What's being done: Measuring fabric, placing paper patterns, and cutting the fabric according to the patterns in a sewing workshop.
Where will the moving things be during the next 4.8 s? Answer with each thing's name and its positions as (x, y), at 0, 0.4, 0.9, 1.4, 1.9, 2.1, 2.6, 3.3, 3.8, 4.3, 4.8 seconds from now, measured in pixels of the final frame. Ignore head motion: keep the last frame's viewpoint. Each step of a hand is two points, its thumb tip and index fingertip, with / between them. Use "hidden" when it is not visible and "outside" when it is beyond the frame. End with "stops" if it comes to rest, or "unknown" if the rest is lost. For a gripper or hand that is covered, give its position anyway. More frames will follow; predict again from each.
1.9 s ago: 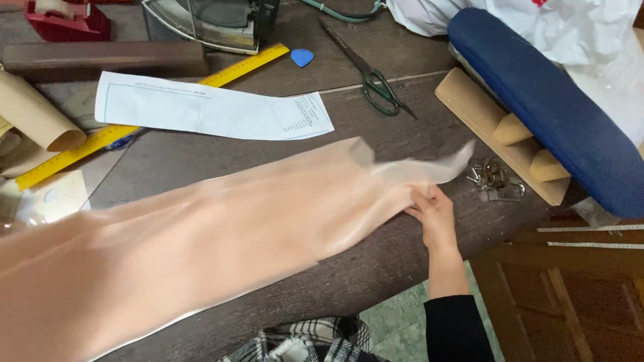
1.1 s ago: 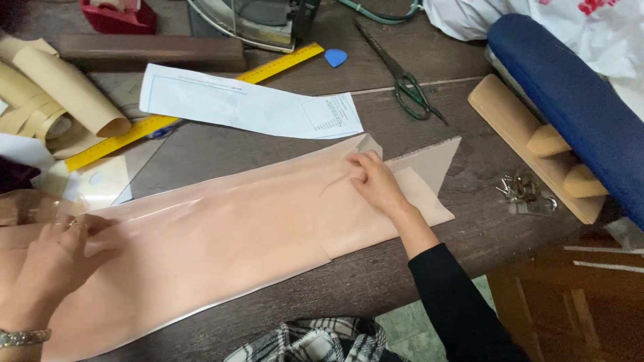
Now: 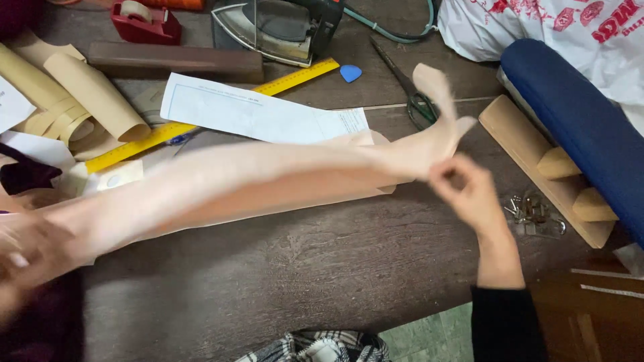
sheer peach fabric: (226, 186) (241, 233) (251, 230) (259, 233) (256, 226) (250, 231) (216, 238) (213, 242) (215, 239) (215, 233) (207, 234)
left hand: (51, 270)/(68, 254) (140, 269)/(144, 258) (202, 249)/(204, 204) (238, 305)/(245, 245) (231, 302)/(240, 280) (220, 302)/(226, 284) (168, 309)/(179, 288) (146, 309)/(154, 289) (143, 266)/(144, 272) (126, 244)/(126, 243) (156, 194)/(146, 203)
right hand: (431, 182)/(433, 176) (408, 208)/(409, 217) (386, 204)/(385, 197) (380, 216)/(401, 226) (385, 234)/(394, 237) (399, 245)/(404, 230) (427, 233)/(420, 220) (437, 224)/(431, 207) (413, 183)/(397, 167) (430, 174)/(403, 150) (399, 172)/(401, 167)

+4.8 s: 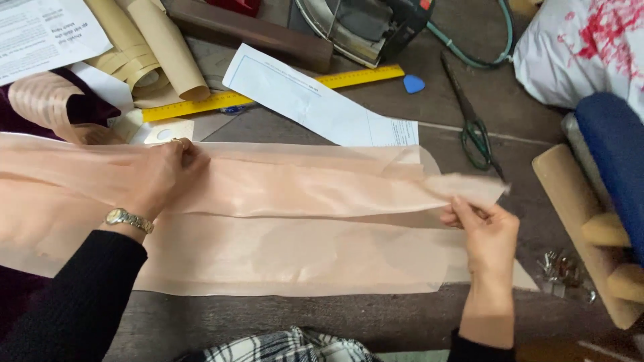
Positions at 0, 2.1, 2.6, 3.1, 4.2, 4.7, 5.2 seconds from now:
sheer peach fabric: (247, 211) (293, 204) (289, 204) (291, 213) (248, 198) (257, 103) (243, 135)
left hand: (205, 160)/(193, 165) (242, 282)/(259, 256) (228, 238)/(230, 233) (231, 292)/(237, 272) unknown
right hand: (454, 200)/(456, 196) (443, 245)/(441, 240) (421, 252)/(422, 243) (375, 268)/(372, 269) (452, 236)/(445, 225) (511, 204)/(520, 188) (482, 287)/(486, 244)

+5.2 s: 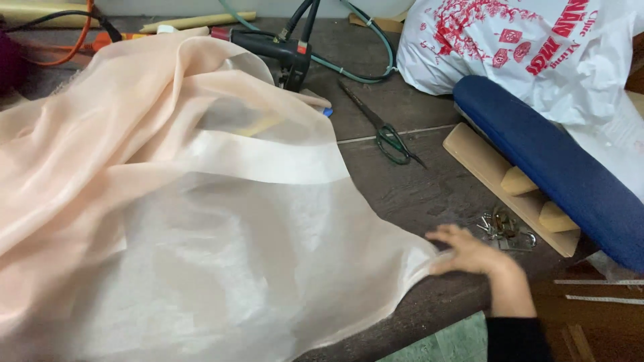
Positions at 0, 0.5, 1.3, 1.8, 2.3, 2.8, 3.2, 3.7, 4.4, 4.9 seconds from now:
sheer peach fabric: (176, 206) (178, 200) (190, 200) (190, 200) (190, 200) (190, 200) (212, 204) (215, 199) (221, 226) (221, 226)
curved white paper pattern: (252, 158) (252, 158) (250, 156) (391, 96) (447, 269) (323, 286) (319, 273) stops
left hand: (55, 355)/(66, 335) (212, 282)/(212, 262) (213, 277)/(213, 259) (213, 277)/(213, 260) (215, 275)/(214, 259) (195, 295)/(191, 277) (128, 357)/(121, 323) (121, 325)/(112, 295) (185, 287)/(179, 273) (209, 267)/(204, 259)
right hand: (432, 270)/(424, 230) (353, 151)/(348, 148) (331, 154)/(340, 144) (493, 122)/(485, 109) (553, 226)/(567, 219) (405, 263)/(403, 256) (458, 267)/(466, 255) (468, 258)/(462, 249) (422, 256)/(421, 252) (413, 266)/(414, 264)

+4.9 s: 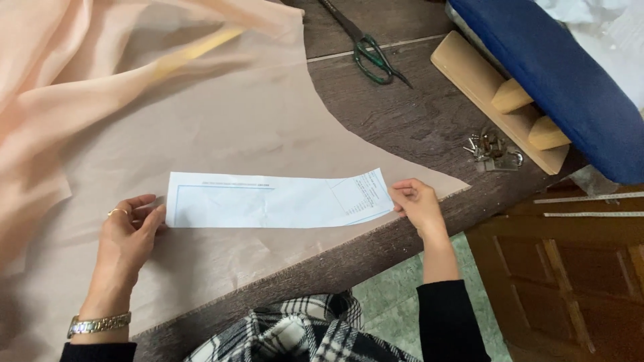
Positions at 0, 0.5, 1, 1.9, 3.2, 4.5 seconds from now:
curved white paper pattern: (280, 202) (285, 204) (282, 174) (302, 210) (318, 224) (321, 220)
left hand: (160, 207)/(156, 200) (179, 212)/(161, 188) (283, 135)/(283, 121) (219, 254)/(222, 251) (214, 248)/(224, 231) (223, 241)/(217, 226)
right hand: (391, 192)/(393, 189) (391, 191)/(390, 184) (397, 174)/(409, 99) (399, 187)/(398, 181) (415, 194)/(416, 182) (412, 188)/(419, 193)

